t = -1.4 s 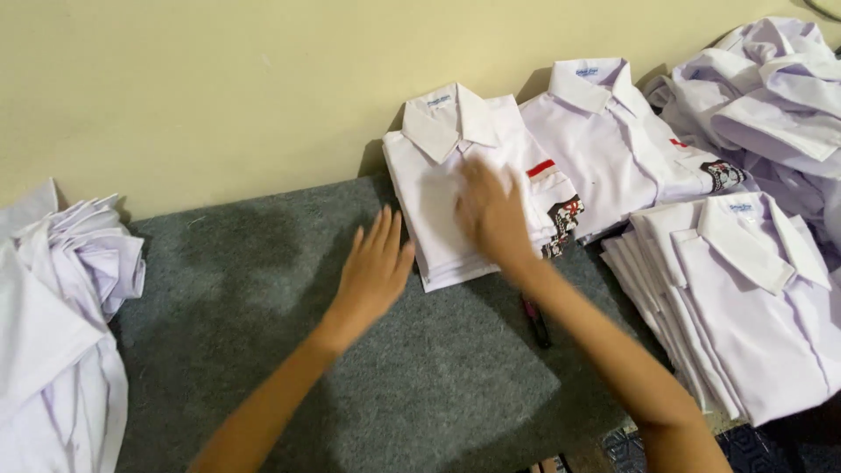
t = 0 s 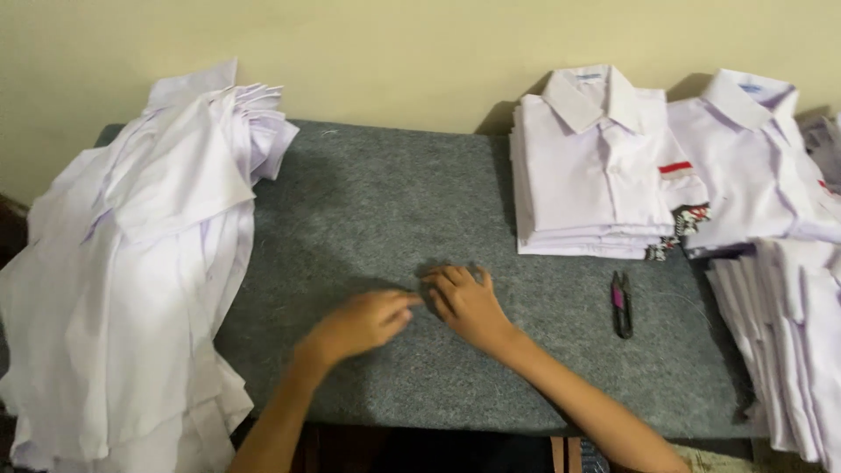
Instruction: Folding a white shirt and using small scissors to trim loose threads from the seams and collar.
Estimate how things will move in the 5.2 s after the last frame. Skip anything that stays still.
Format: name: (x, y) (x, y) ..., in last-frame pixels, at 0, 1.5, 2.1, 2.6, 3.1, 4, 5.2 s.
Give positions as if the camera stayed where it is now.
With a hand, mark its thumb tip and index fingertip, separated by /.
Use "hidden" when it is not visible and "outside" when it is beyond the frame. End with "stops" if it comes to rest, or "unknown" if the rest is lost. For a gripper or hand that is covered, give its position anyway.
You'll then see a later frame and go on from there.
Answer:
white short-sleeved shirt: (138, 256) (125, 282) (288, 251) (542, 236) (464, 316) (438, 351) (471, 371)
left hand: (409, 315)/(415, 306) (45, 289)/(85, 287) (292, 351)/(300, 339) (366, 342)/(380, 323) (391, 428)/(406, 421) (427, 373)/(420, 353) (342, 253)/(349, 236)
right hand: (429, 294)/(423, 282) (181, 265)/(175, 265) (304, 242)/(303, 240) (305, 222)/(310, 210) (359, 289)/(373, 274) (526, 331)/(542, 340) (639, 240)/(647, 282)

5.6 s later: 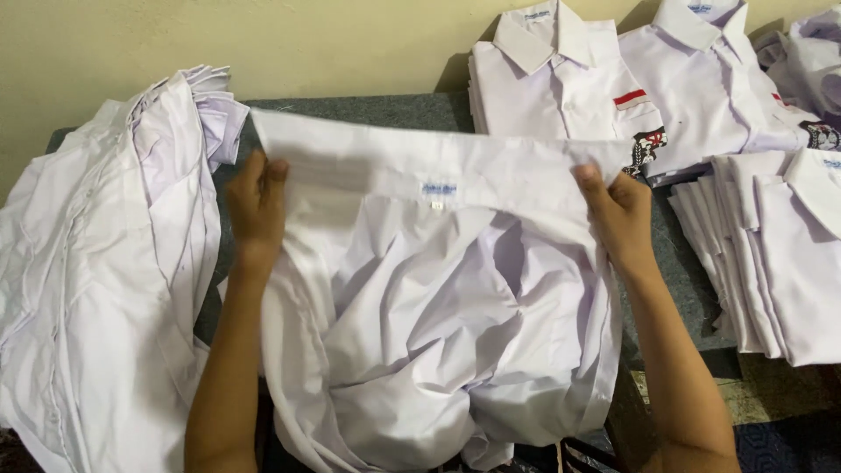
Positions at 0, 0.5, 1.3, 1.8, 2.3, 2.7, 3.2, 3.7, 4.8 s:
white short-sleeved shirt: (440, 302) (448, 275) (440, 273) (439, 282) (446, 279) stops
left hand: (277, 161)/(274, 181) (333, 130)/(332, 119) (313, 180)/(306, 192) (294, 210)/(314, 212) (427, 196)/(433, 183) (421, 203)/(408, 169) (394, 207)/(385, 194) stops
right hand: (585, 165)/(593, 205) (548, 116)/(555, 143) (565, 176)/(569, 177) (556, 206)/(543, 209) (565, 176)/(535, 176) (494, 199)/(492, 181) (508, 192)/(503, 187) (502, 192)/(500, 186) (521, 165)/(531, 175)

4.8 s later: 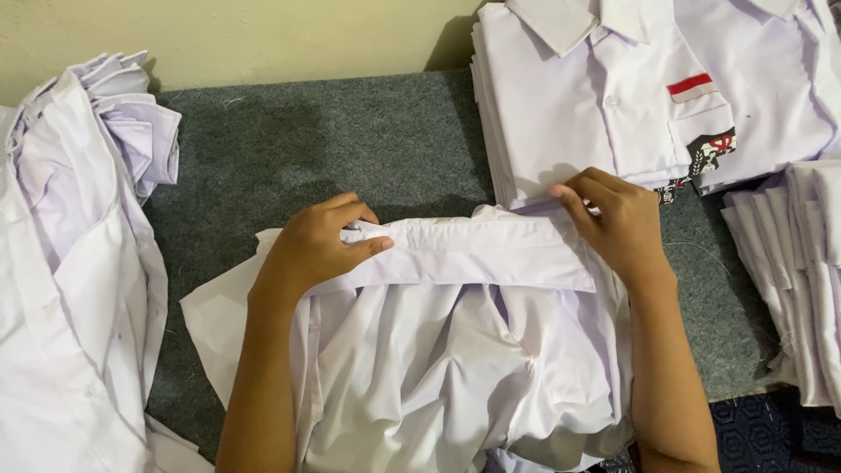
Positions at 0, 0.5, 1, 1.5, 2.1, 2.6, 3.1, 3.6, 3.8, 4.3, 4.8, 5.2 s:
white short-sleeved shirt: (460, 347) (456, 346) (452, 347) (451, 347) (450, 348) (448, 349) (439, 344) (442, 343) (441, 341) (453, 343) (455, 342) (457, 337)
left hand: (390, 248)/(374, 232) (373, 220)/(368, 229) (342, 192)/(345, 209) (342, 200)/(340, 217) (355, 218)/(348, 210) (323, 210)/(323, 204) (272, 203)/(289, 217) (295, 205)/(286, 209) (270, 195)/(259, 204) (405, 263)/(400, 236) (395, 268)/(401, 232) (359, 205)/(358, 215)
right hand: (552, 188)/(565, 199) (465, 262)/(466, 250) (458, 247)/(470, 243) (494, 215)/(492, 212) (471, 238)/(474, 205) (532, 189)/(539, 153) (530, 195)/(523, 183) (610, 149)/(613, 145) (612, 154)/(609, 152) (570, 253)/(535, 226) (563, 235)/(530, 219) (560, 205)/(601, 227)

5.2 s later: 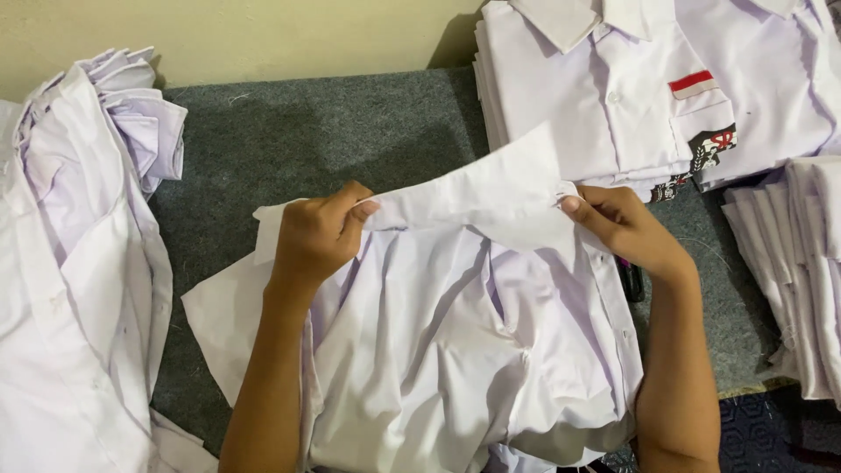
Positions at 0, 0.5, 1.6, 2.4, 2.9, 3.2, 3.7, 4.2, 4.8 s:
white short-sleeved shirt: (463, 331) (454, 319) (441, 317) (453, 321) (453, 320) (449, 320) (466, 328) (470, 335) (457, 347)
black and pink thread snips: (632, 279) (632, 279) (632, 279) (632, 279) (632, 279) (632, 279) (665, 274) (698, 258) (664, 257)
left hand: (364, 201)/(364, 210) (331, 193)/(296, 165) (232, 149)/(215, 156) (403, 208)/(422, 176) (395, 202)/(414, 176) (394, 205)/(383, 164) (511, 268)/(532, 260) (575, 264)/(612, 257) (636, 381)/(631, 371)
right hand: (564, 200)/(604, 222) (606, 185)/(614, 216) (626, 182)/(655, 202) (588, 179)/(602, 217) (588, 182)/(605, 217) (607, 179)/(636, 224) (617, 267)/(656, 256) (644, 255)/(655, 248) (591, 255)/(615, 265)

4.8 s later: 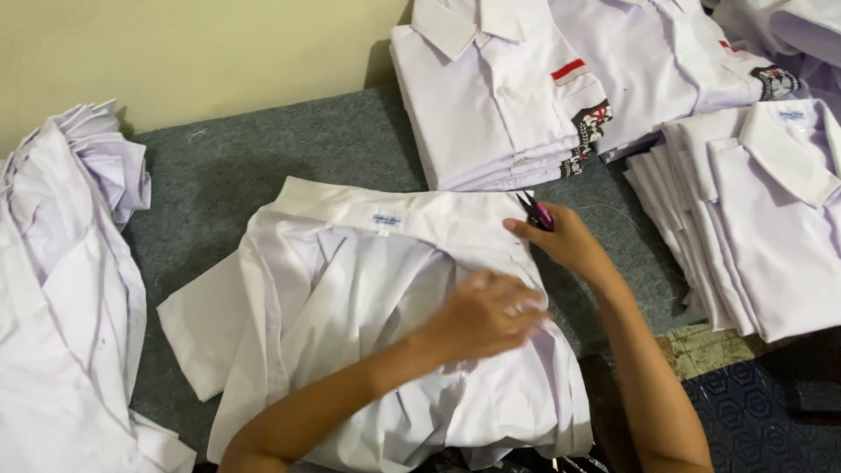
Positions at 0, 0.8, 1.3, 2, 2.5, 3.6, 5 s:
white short-sleeved shirt: (401, 326) (395, 348) (388, 342) (364, 321) (363, 323) (380, 327) (377, 285)
black and pink thread snips: (536, 213) (535, 198) (391, 210) (392, 248) (394, 258) (476, 166) (501, 130)
left hand: (540, 326)/(537, 319) (315, 280)/(294, 237) (364, 217)/(361, 198) (350, 237)/(348, 229) (350, 238)/(347, 233) (326, 227)/(307, 204) (215, 143)/(193, 155)
right hand: (509, 229)/(533, 236) (517, 195)/(533, 170) (375, 224)/(367, 198) (372, 240)/(364, 226) (370, 243)/(362, 240) (469, 152)/(462, 161) (481, 121)/(512, 145)

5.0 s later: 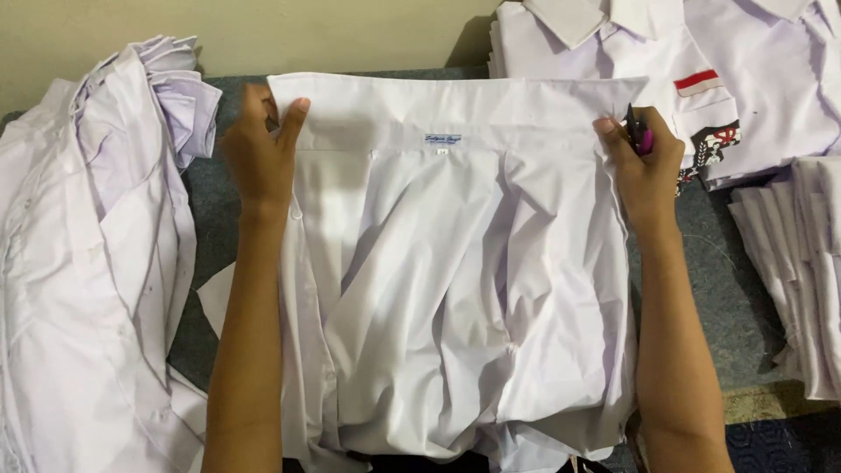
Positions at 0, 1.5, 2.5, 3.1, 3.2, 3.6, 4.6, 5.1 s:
white short-sleeved shirt: (453, 282) (473, 290) (470, 276) (462, 266) (458, 265) (456, 259) (447, 252) (443, 257)
black and pink thread snips: (639, 133) (681, 146) (558, 192) (587, 189) (595, 187) (588, 205) (597, 157) (521, 151)
left hand: (305, 97)/(277, 108) (496, 165)/(516, 144) (474, 170)/(477, 157) (525, 180)/(503, 165) (518, 179)/(507, 170) (500, 185)/(480, 169) (496, 163)/(494, 147) (471, 166)/(476, 150)
right hand: (600, 119)/(633, 152) (636, 135)/(627, 147) (535, 195)/(546, 159) (558, 208)/(542, 184) (565, 209)/(539, 178) (583, 166)/(536, 159) (548, 164)/(539, 149) (526, 181)/(510, 108)

